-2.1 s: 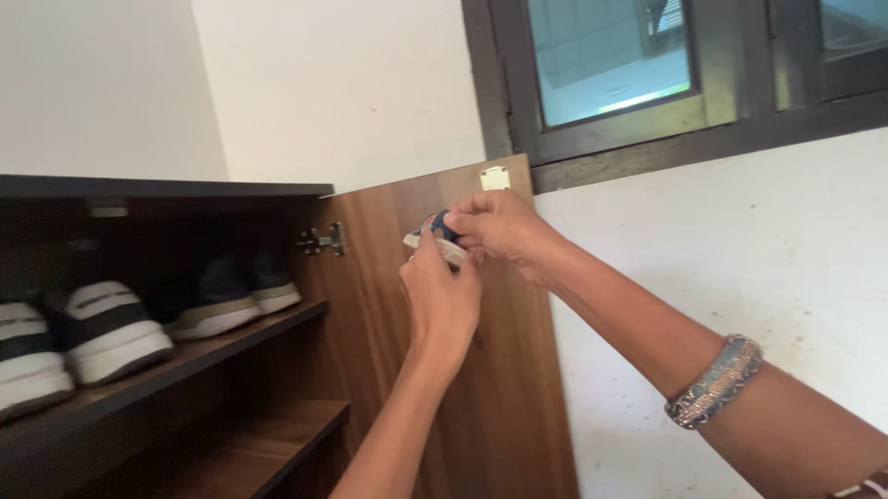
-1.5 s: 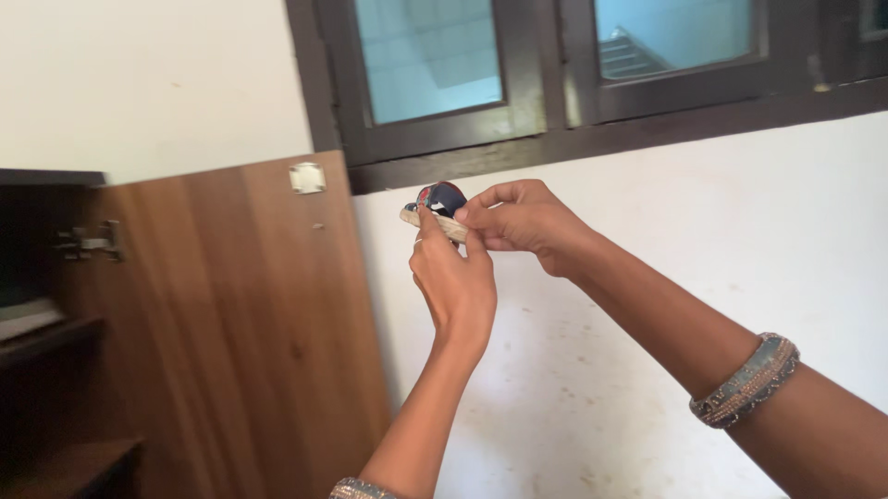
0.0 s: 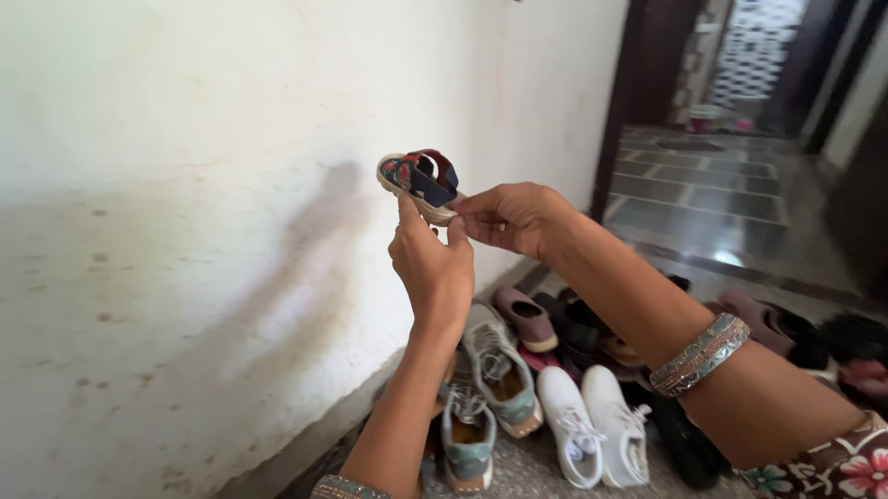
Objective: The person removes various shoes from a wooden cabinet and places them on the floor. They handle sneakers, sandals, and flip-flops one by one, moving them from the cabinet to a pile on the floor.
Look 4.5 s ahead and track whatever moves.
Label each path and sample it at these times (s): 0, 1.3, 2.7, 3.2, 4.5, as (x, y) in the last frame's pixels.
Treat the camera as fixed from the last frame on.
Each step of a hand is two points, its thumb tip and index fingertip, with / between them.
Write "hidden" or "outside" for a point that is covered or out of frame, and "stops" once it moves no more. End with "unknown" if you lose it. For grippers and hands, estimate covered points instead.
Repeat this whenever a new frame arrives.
small navy and red child's sandal: (419, 186) (714, 350) hidden (762, 342) hidden
left hand: (459, 222)/(416, 184) (716, 396)/(696, 373) (683, 386)/(663, 362) (609, 310)/(590, 293) unknown
right hand: (457, 201)/(459, 205) (739, 362)/(740, 362) (697, 345)/(697, 336) (611, 289)/(609, 281) outside

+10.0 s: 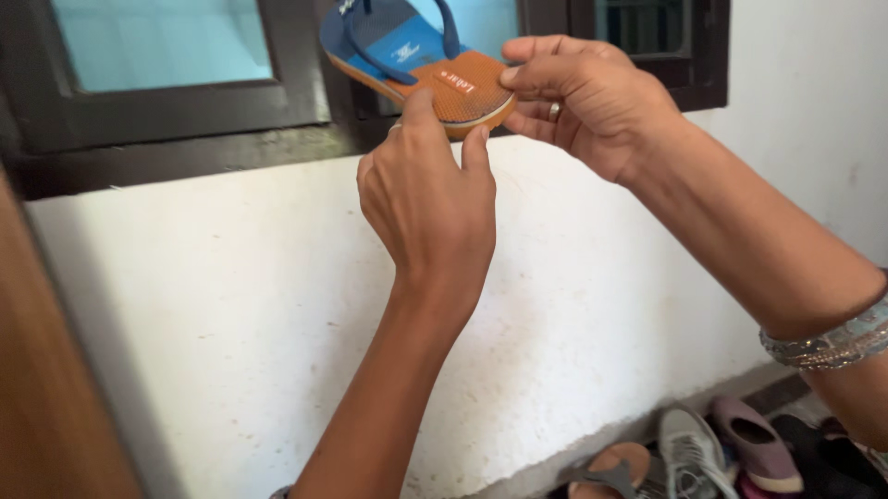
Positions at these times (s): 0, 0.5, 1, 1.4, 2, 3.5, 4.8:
blue and orange flip-flop: (413, 58) (581, 128) (684, 171) (845, 224) outside (880, 451) hidden
left hand: (475, 133)/(426, 93) (606, 178)/(564, 142) (719, 240)/(679, 201) (871, 305)/(833, 257) (884, 418)/(858, 385) (842, 408)/(818, 380) (478, 332)/(479, 335)
right hand: (509, 74)/(512, 52) (639, 137)/(634, 112) (759, 200)/(753, 178) outside outside (852, 410)/(851, 403) (481, 320)/(474, 317)

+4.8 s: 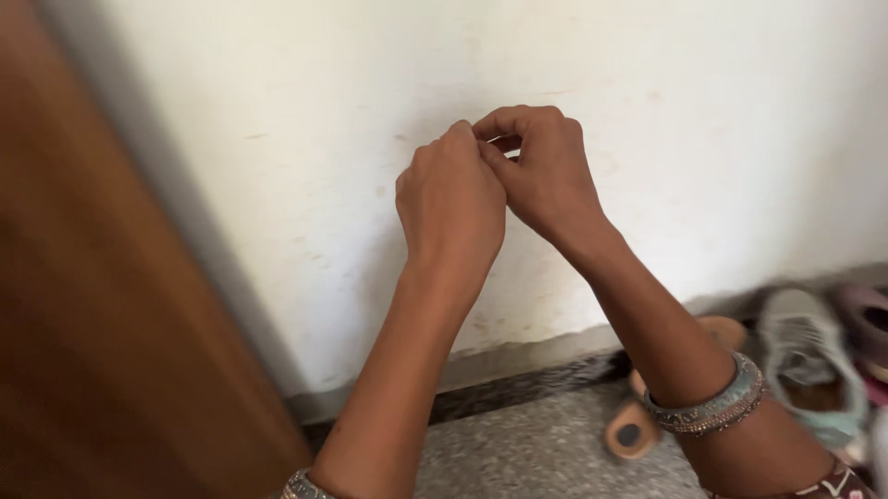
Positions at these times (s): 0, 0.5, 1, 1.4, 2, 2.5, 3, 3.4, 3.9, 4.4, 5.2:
left hand: (472, 157)/(476, 164) (188, 176)/(208, 190) unknown
right hand: (482, 144)/(475, 141) (212, 158)/(208, 148) unknown

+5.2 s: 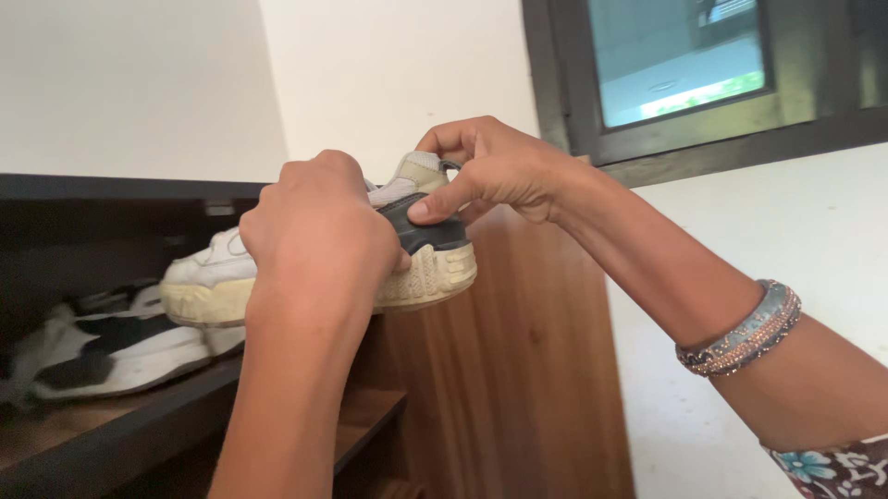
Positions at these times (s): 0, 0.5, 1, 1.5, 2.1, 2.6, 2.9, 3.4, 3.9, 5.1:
white sneaker with black heel and cream sole: (333, 247) (371, 206) (346, 144) (433, 85) (653, 35) outside outside outside hidden hidden
left hand: (400, 268)/(353, 224) (475, 202)/(451, 181) (495, 154)/(460, 124) (537, 101)/(530, 66) (782, 60)/outside outside outside outside unknown
right hand: (417, 217)/(411, 180) (514, 181)/(505, 143) (522, 146)/(519, 105) (600, 91)/(609, 46) (867, 33)/outside outside outside unknown

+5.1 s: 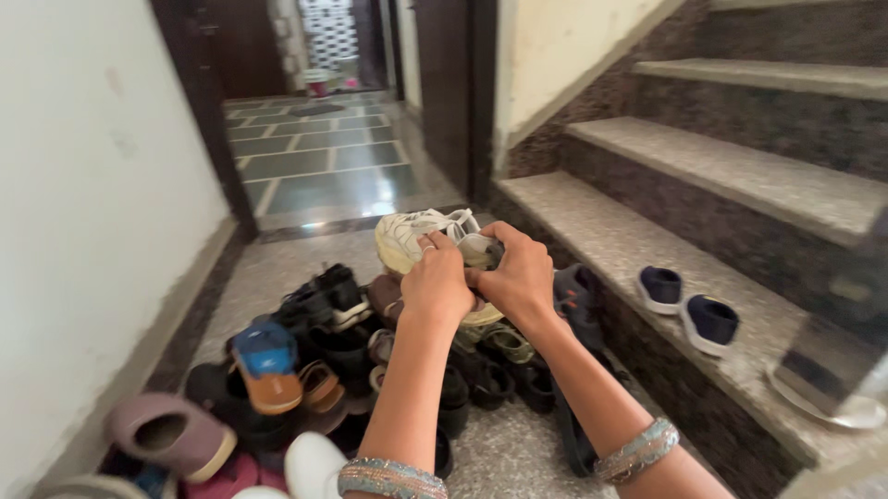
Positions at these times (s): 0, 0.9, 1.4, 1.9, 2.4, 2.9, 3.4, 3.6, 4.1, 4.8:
white sneaker with black heel and cream sole: (433, 247) (499, 225) (517, 239) (508, 254) (518, 259) (512, 259) (512, 259) (512, 259) (512, 259) hidden
left hand: (477, 305)/(426, 227) (528, 297)/(505, 252) (484, 307)/(473, 270) (495, 324)/(482, 288) (503, 330)/(490, 294) (473, 310)/(460, 285) (393, 289)/(390, 269) (367, 292)/(361, 268) (276, 328)/(260, 278) unknown
right hand: (465, 274)/(482, 239) (548, 237)/(571, 205) (539, 252)/(554, 232) (522, 277)/(540, 262) (522, 306)/(534, 287) (488, 292)/(499, 268) (400, 271)/(394, 262) (370, 275)/(366, 263) (274, 285)/(275, 273) unknown

